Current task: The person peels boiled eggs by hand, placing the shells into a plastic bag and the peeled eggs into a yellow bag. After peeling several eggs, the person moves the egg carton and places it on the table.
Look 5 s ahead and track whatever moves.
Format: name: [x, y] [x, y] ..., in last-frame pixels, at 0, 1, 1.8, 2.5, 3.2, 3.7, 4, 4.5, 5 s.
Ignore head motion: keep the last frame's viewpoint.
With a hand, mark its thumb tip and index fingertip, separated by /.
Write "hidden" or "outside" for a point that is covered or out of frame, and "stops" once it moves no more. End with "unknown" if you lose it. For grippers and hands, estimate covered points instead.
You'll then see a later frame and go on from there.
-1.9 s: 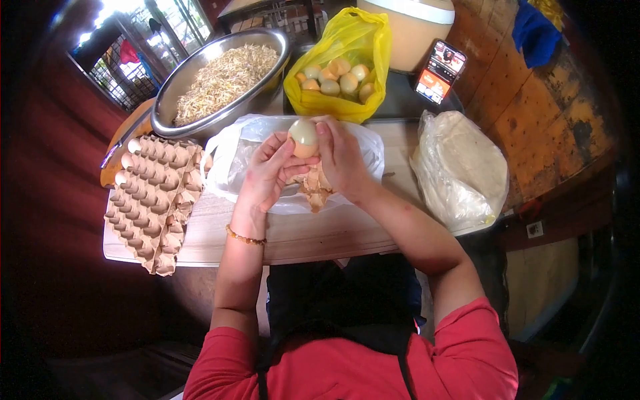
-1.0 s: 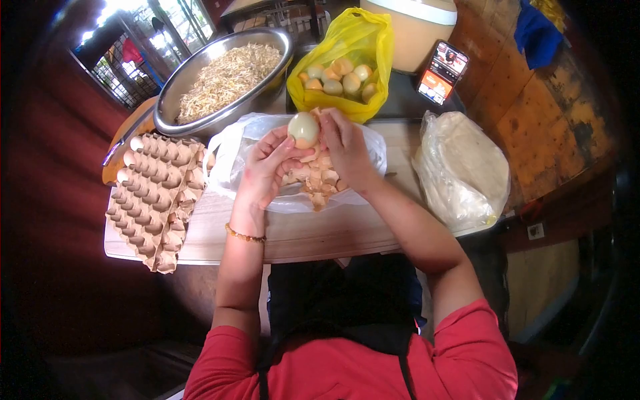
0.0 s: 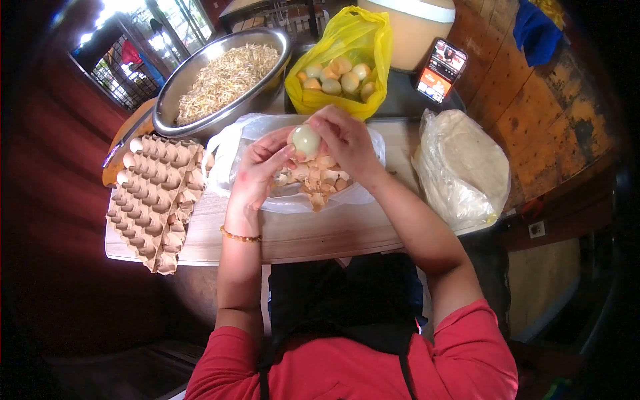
left hand: [290, 145]/[299, 127] [299, 149]/[304, 129] [290, 136]/[294, 133] [295, 139]/[298, 128] [293, 141]/[302, 134] [293, 135]/[300, 127] [304, 145]/[301, 128] [295, 141]/[299, 127] [304, 144]/[297, 131]
right hand: [313, 119]/[313, 121] [314, 124]/[315, 125] [308, 129]/[307, 123] [309, 133]/[304, 119] [316, 126]/[310, 122] [309, 127]/[307, 120] [312, 130]/[307, 122] [321, 120]/[316, 121] [309, 132]/[306, 126]

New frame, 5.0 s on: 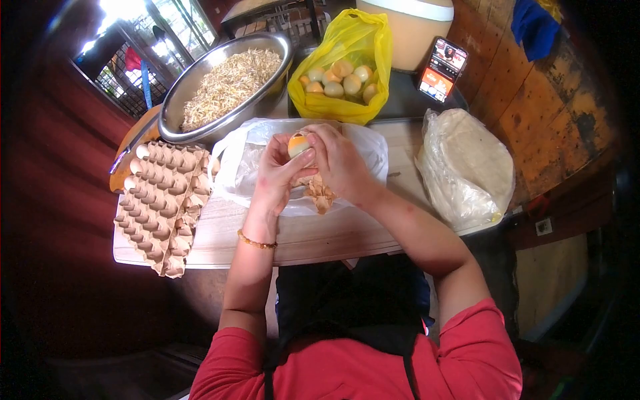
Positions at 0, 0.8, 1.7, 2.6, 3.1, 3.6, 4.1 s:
boiled egg with orange end: [300, 148] [301, 147] [297, 141] [297, 142] [289, 138] [275, 139] [290, 141]
left hand: [307, 147]/[300, 135] [304, 147]/[302, 130] [281, 140]/[292, 127] [288, 139]/[294, 134] [270, 134]/[291, 127] [257, 135]/[276, 128] [265, 139]/[289, 133]
right hand: [311, 135]/[308, 129] [312, 131]/[305, 127] [320, 116]/[314, 122] [309, 136]/[310, 122] [317, 129]/[318, 119] [318, 130]/[322, 121] [306, 146]/[310, 133]

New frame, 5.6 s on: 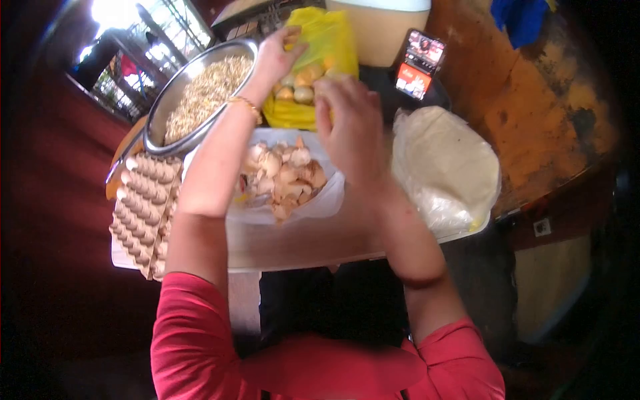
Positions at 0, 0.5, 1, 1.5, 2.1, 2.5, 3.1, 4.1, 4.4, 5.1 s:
pale-shelled boiled egg: [122, 193] [122, 193] [122, 193] [122, 193] [116, 194] [149, 231] [228, 161] [249, 166] [249, 167] [244, 163]
white plastic bag of eggshells: [272, 177] [265, 175] [255, 170] [259, 182] stops
left hand: [306, 42]/[298, 27] [265, 228]/[264, 211] [260, 225]/[257, 214] [135, 167]/[133, 161] [121, 192]/[116, 186] [163, 237]/[136, 223] [230, 171]/[230, 139] [239, 157]/[257, 146] [240, 159]/[258, 152] [234, 153]/[253, 148]
right hand: [317, 104]/[317, 89] [317, 144]/[325, 131] [283, 127]/[283, 110] [261, 190]/[266, 183] [257, 168]/[256, 163] [248, 183]/[246, 177] [242, 183]/[224, 139] [256, 175]/[239, 138] [257, 175]/[237, 139] [259, 156]/[251, 132]

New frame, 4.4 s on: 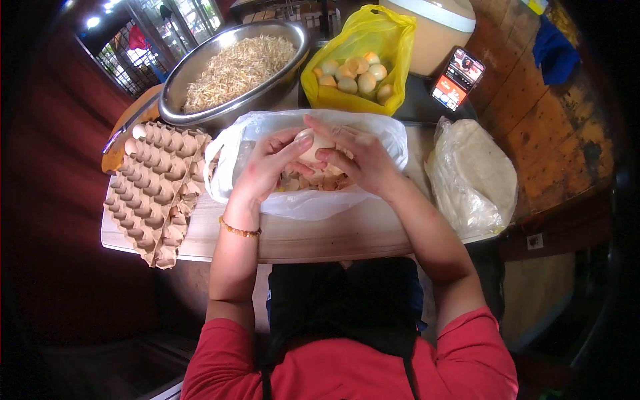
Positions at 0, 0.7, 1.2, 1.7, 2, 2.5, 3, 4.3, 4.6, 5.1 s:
pale-shelled boiled egg: [315, 146] [309, 141] [312, 136] [315, 140] [316, 142] [303, 135] [305, 137] [317, 133] [315, 130] [312, 130]
left hand: [307, 136]/[318, 132] [300, 129]/[315, 128] [309, 135]/[316, 122] [311, 137]/[318, 126] [312, 137]/[320, 128] [295, 123]/[307, 119] [294, 123]/[309, 122] [322, 147]/[310, 122] [312, 139]/[307, 114] [300, 136]/[305, 117]
right hand: [321, 157]/[309, 114] [329, 136]/[323, 109] [327, 135]/[320, 114] [332, 134]/[328, 122] [335, 133]/[332, 126] [331, 135]/[322, 112] [318, 151]/[318, 118] [340, 134]/[345, 128] [350, 127]/[354, 121] [341, 129]/[343, 120]

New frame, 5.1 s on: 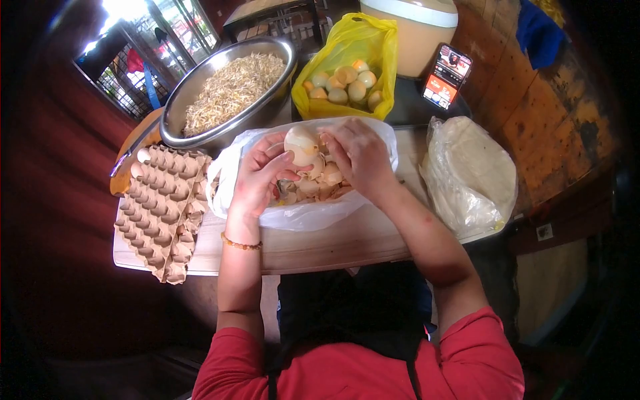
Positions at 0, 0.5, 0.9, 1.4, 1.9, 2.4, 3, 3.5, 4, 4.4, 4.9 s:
pale-shelled boiled egg: [302, 145] [306, 151] [309, 154] [303, 151] [298, 147] [296, 139] [311, 140] [313, 149] [319, 151] [281, 185] [281, 185]
brown-shelled boiled egg: [137, 170] [137, 170] [137, 170] [137, 170] [137, 170] [137, 170] [137, 170] [137, 170] [137, 170] [137, 170] [128, 181]
left hand: [289, 152]/[294, 133] [298, 155]/[299, 139] [300, 157]/[304, 142] [297, 155]/[300, 137] [286, 152]/[295, 134] [288, 141]/[287, 121] [310, 157]/[305, 137] [313, 160]/[310, 143] [317, 169]/[314, 142] [266, 181]/[249, 138] [130, 172]/[119, 169]
right hand: [328, 141]/[329, 132] [324, 148]/[322, 135] [325, 146]/[332, 139] [321, 146]/[320, 138] [331, 134]/[334, 129] [313, 158]/[313, 142] [314, 147]/[322, 119] [321, 146]/[321, 125] [335, 135]/[333, 124] [322, 147]/[317, 137] [318, 168]/[328, 163]

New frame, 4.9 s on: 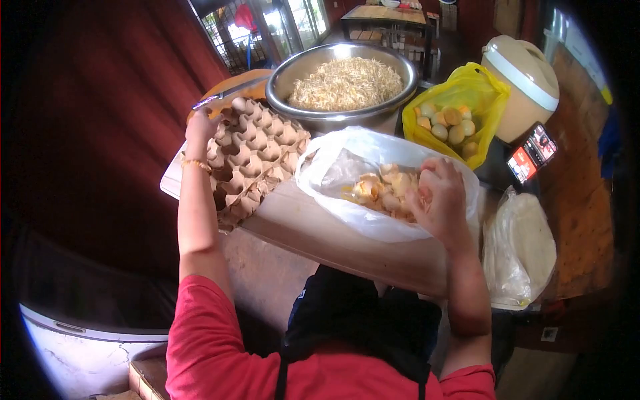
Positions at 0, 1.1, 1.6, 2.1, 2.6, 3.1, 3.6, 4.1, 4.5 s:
brown-shelled boiled egg: [216, 120] [282, 199] [434, 172] [424, 171] [417, 170] [411, 164] [409, 159] [419, 173] [423, 179]
left hand: [222, 113]/[211, 105] [285, 208]/[272, 185] [419, 161]/[429, 160] [412, 165]/[422, 164] [415, 165]/[422, 158] [398, 155]/[407, 151] [393, 148]/[401, 144] [405, 159]/[412, 155] [404, 163]/[414, 164]
right hand: [414, 189]/[425, 189] [408, 187]/[417, 184] [418, 184]/[433, 142] [417, 183]/[425, 145] [419, 176]/[420, 144] [422, 176]/[426, 163] [418, 175]/[425, 170] [431, 167]/[426, 158] [438, 162]/[429, 163]

